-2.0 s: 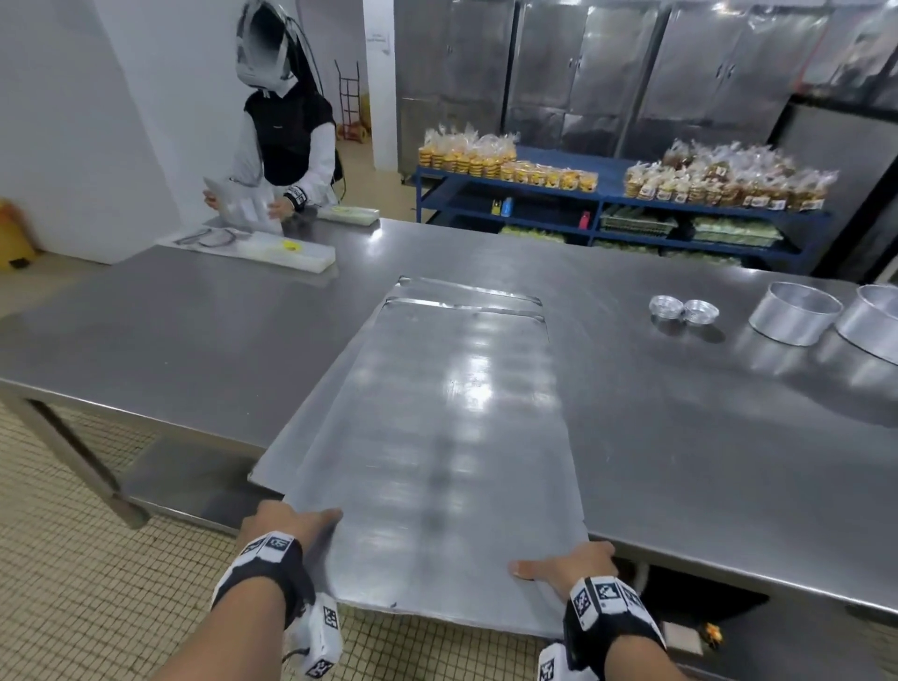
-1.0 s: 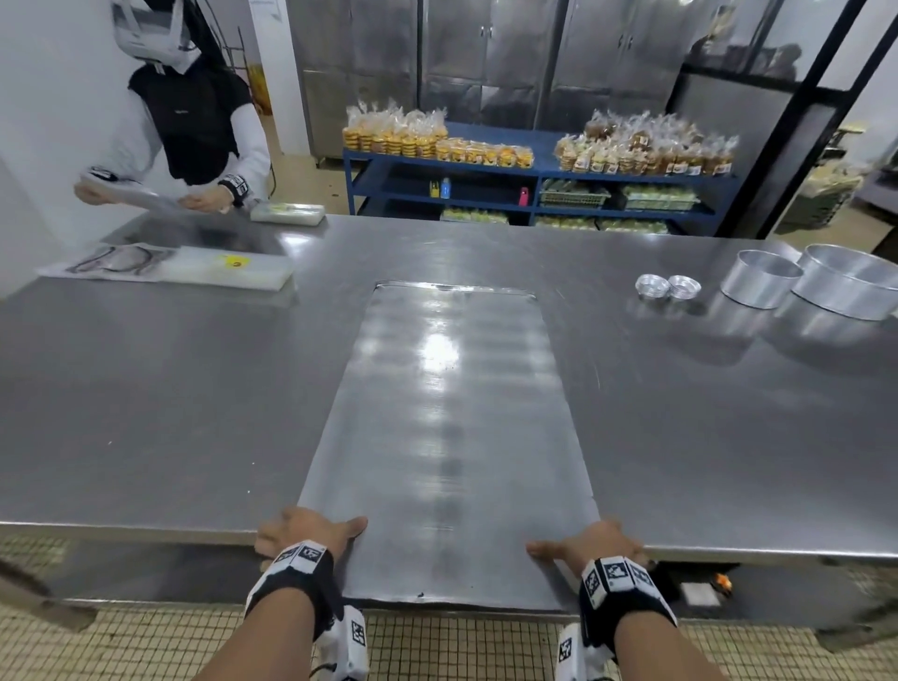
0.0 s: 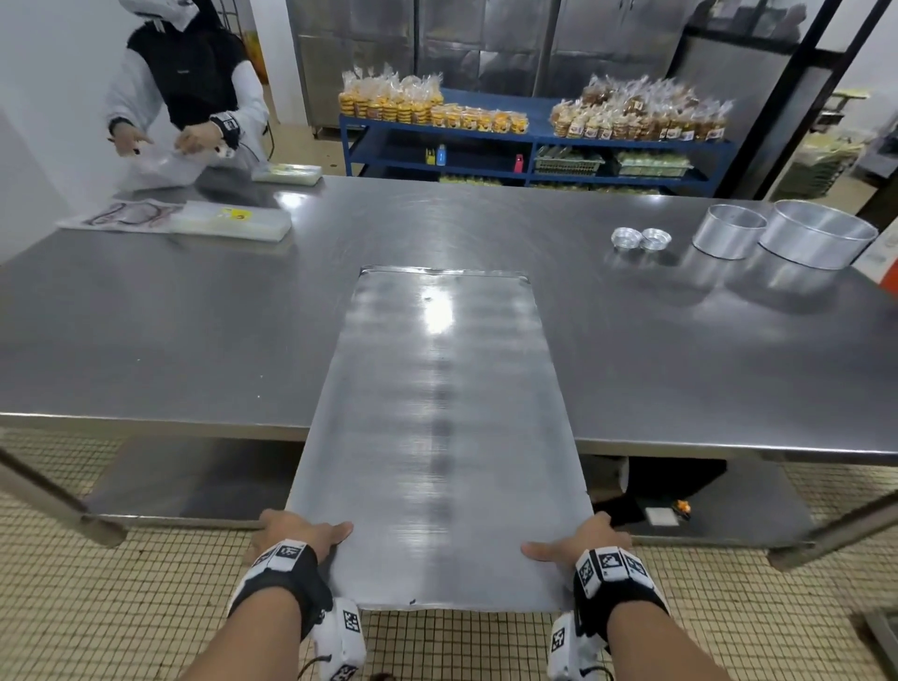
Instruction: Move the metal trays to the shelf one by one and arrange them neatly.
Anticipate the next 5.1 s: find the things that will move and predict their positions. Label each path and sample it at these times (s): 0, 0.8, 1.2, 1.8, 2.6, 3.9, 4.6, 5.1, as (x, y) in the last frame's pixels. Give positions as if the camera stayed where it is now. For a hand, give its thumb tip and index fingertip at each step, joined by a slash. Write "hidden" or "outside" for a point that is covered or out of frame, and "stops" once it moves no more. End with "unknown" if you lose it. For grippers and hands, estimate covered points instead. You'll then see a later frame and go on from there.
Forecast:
stacked flat metal trays: (443, 414) (452, 469) (448, 443) (503, 406) outside outside outside outside
left hand: (358, 529)/(289, 533) (349, 526)/(300, 525) (362, 476)/(333, 483) (419, 384)/(389, 396) (773, 398)/(730, 387) outside outside outside
right hand: (525, 549)/(600, 526) (546, 530)/(601, 540) (528, 466)/(568, 489) (591, 431)/(630, 464) outside outside outside unknown

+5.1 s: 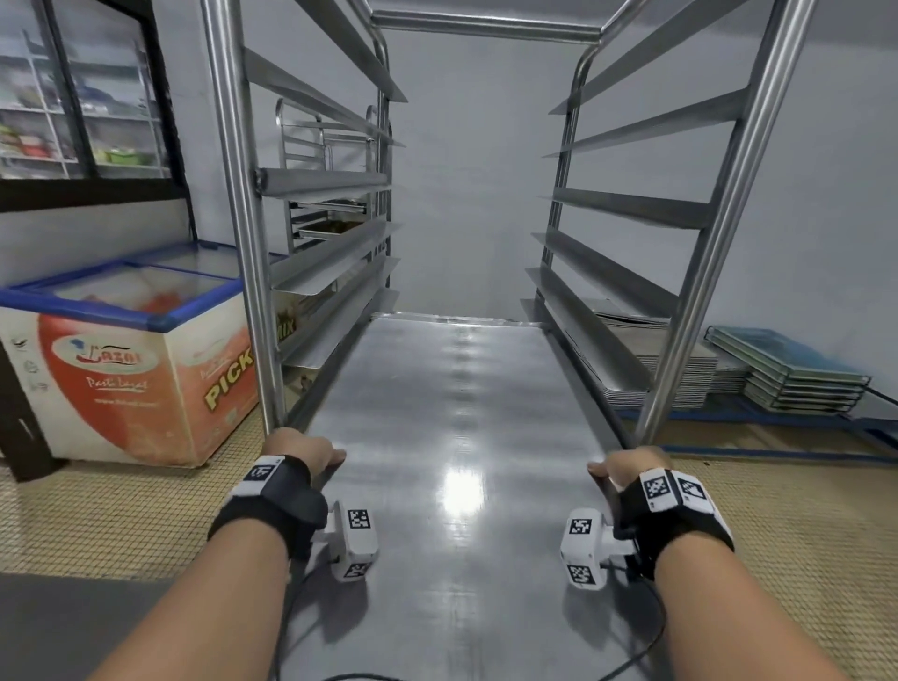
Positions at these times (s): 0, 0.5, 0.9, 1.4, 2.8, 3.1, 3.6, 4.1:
stacked flat metal trays: (460, 447) (462, 430) (458, 437) (451, 448) (466, 346) (465, 347) (461, 341) (461, 341)
left hand: (333, 456)/(300, 455) (356, 444)/(317, 445) (395, 485)/(347, 476) (348, 671)/(400, 554) (395, 434)/(427, 392) (420, 441)/(425, 388) (290, 341)/(245, 325) (281, 307)/(264, 315)
right hand: (597, 467)/(621, 474) (578, 443)/(604, 452) (566, 473)/(613, 475) outside/(517, 545) (523, 435)/(499, 412) (500, 443)/(499, 422) (631, 363)/(689, 356) (659, 344)/(675, 352)

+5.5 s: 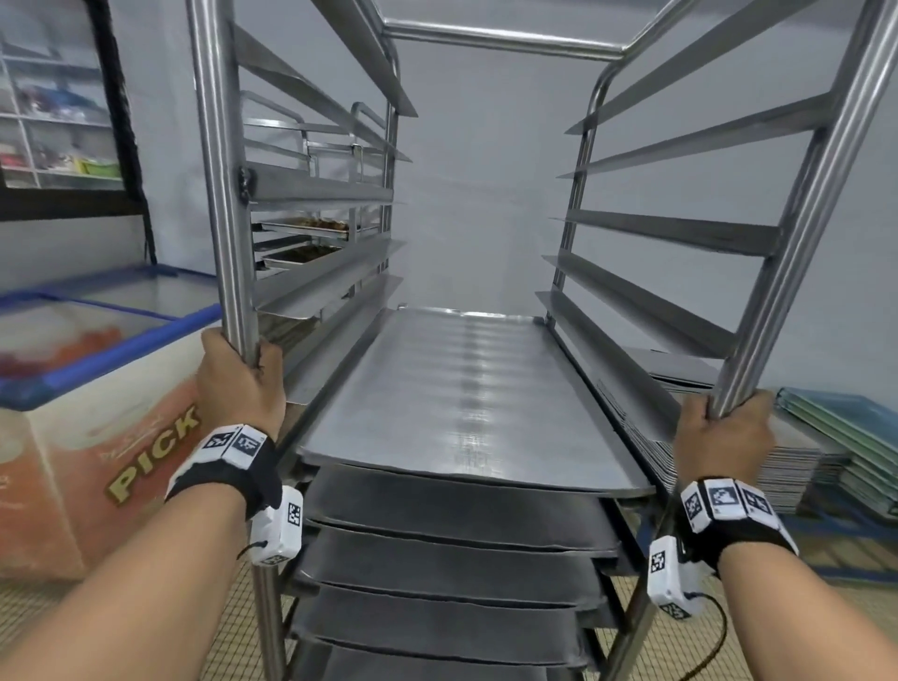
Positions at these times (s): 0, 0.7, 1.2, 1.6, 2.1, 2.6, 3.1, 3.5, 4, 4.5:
tall steel tray rack: (474, 348) (466, 299) (475, 281) (480, 273) (489, 264) (499, 259) (510, 256) stops
left hand: (257, 341)/(238, 344) (332, 290)/(318, 293) (365, 274)/(351, 274) (385, 267)/(376, 266) (408, 259)/(399, 257) (429, 252)/(423, 252) (447, 250)/(440, 249) (455, 248)/(448, 248) (458, 248)/(452, 248) (462, 245)/(454, 246)
right hand: (713, 396)/(732, 403) (610, 322)/(623, 327) (589, 302)/(600, 305) (584, 290)/(591, 292) (579, 279)/(585, 281) (579, 271)/(585, 273) (583, 265)/(588, 266) stops

